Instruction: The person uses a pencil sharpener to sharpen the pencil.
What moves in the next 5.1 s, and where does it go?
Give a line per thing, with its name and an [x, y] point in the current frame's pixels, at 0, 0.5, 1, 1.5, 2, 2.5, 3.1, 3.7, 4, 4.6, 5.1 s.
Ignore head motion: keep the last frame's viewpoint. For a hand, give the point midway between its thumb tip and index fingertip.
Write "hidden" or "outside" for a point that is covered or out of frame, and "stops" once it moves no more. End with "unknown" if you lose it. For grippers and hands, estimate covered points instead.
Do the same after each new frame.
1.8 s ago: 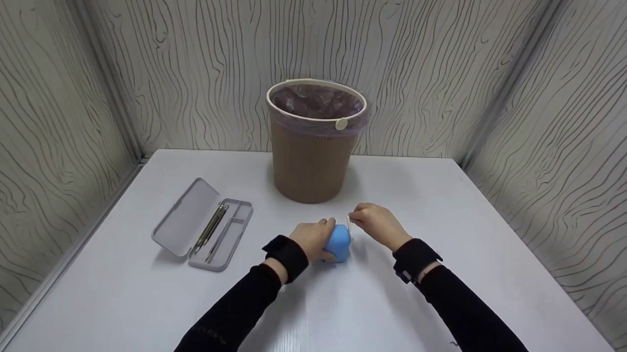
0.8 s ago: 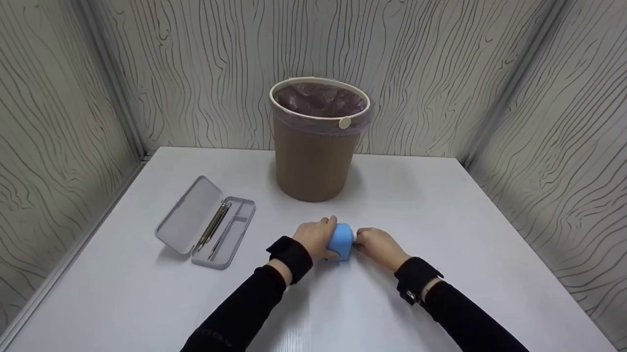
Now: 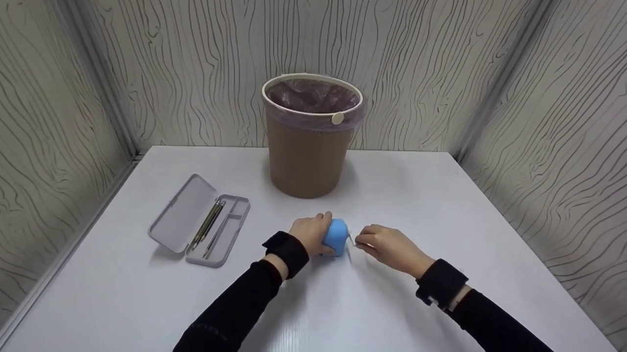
right hand: [365, 255] [365, 235] [360, 223] [356, 224] [358, 242] [358, 253] [366, 251] [365, 231] [362, 224] [355, 226] [359, 242]

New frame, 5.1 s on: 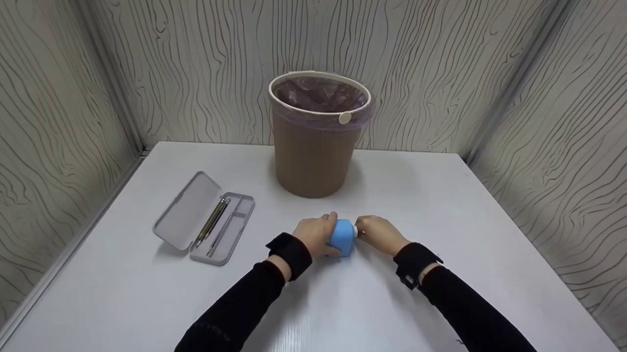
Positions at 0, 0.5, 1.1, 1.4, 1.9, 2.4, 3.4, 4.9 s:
right hand: [364, 243] [363, 254] [371, 259] [371, 250] [372, 240] [364, 224] [362, 252] [360, 223]

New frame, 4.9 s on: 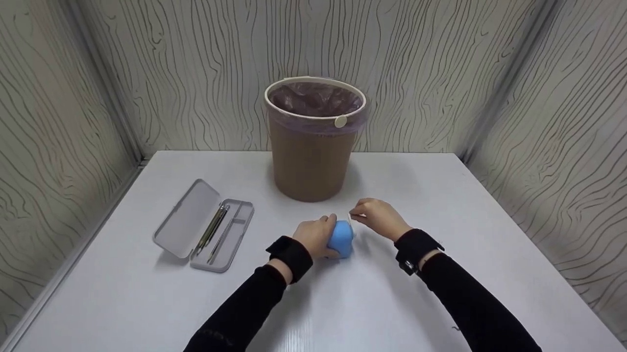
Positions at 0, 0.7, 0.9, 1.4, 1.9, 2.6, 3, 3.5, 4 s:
right hand: [359, 226] [363, 250] [363, 258] [371, 254] [363, 224] [361, 238] [363, 253] [363, 258] [359, 240]

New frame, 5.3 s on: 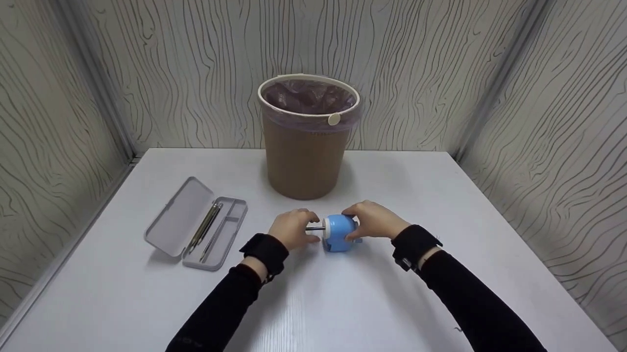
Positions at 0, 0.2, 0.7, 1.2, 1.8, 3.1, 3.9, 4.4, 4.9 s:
dark green pencil: [315, 229] [313, 228] [316, 229] [315, 228] [314, 229] [310, 228] [309, 227] [308, 227] [280, 225]
left hand: [326, 240] [321, 240] [321, 240] [320, 239] [318, 239] [312, 238] [311, 239] [310, 238] [284, 236]

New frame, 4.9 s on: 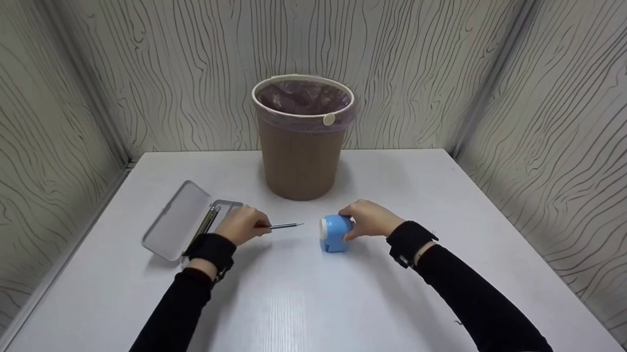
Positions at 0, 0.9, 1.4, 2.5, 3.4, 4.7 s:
dark green pencil: [278, 227] [285, 216] [300, 202] [309, 199] [299, 212] [254, 219]
left hand: [283, 237] [289, 232] [305, 220] [315, 219] [305, 222] [224, 253]
right hand: [350, 238] [345, 234] [337, 218] [315, 213] [307, 222] [276, 219]

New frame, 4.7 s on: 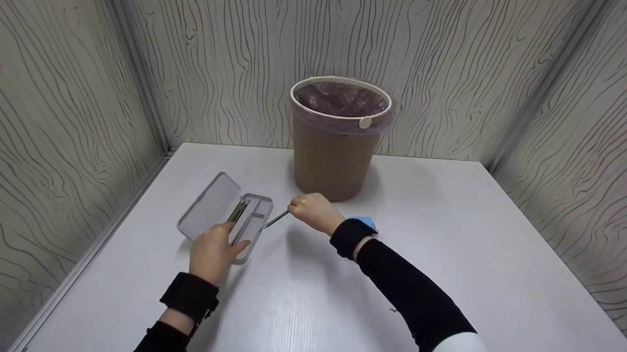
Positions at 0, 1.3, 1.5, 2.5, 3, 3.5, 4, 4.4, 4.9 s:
dark green pencil: [282, 215] [238, 222] [236, 224] [231, 229] [233, 229] [237, 223] stops
left hand: [251, 245] [247, 267] [247, 268] [248, 268] [246, 268] [247, 267] [265, 261] [306, 248] [334, 247]
right hand: [303, 218] [265, 219] [259, 218] [250, 222] [252, 222] [262, 217] [295, 215] [328, 218] [360, 238]

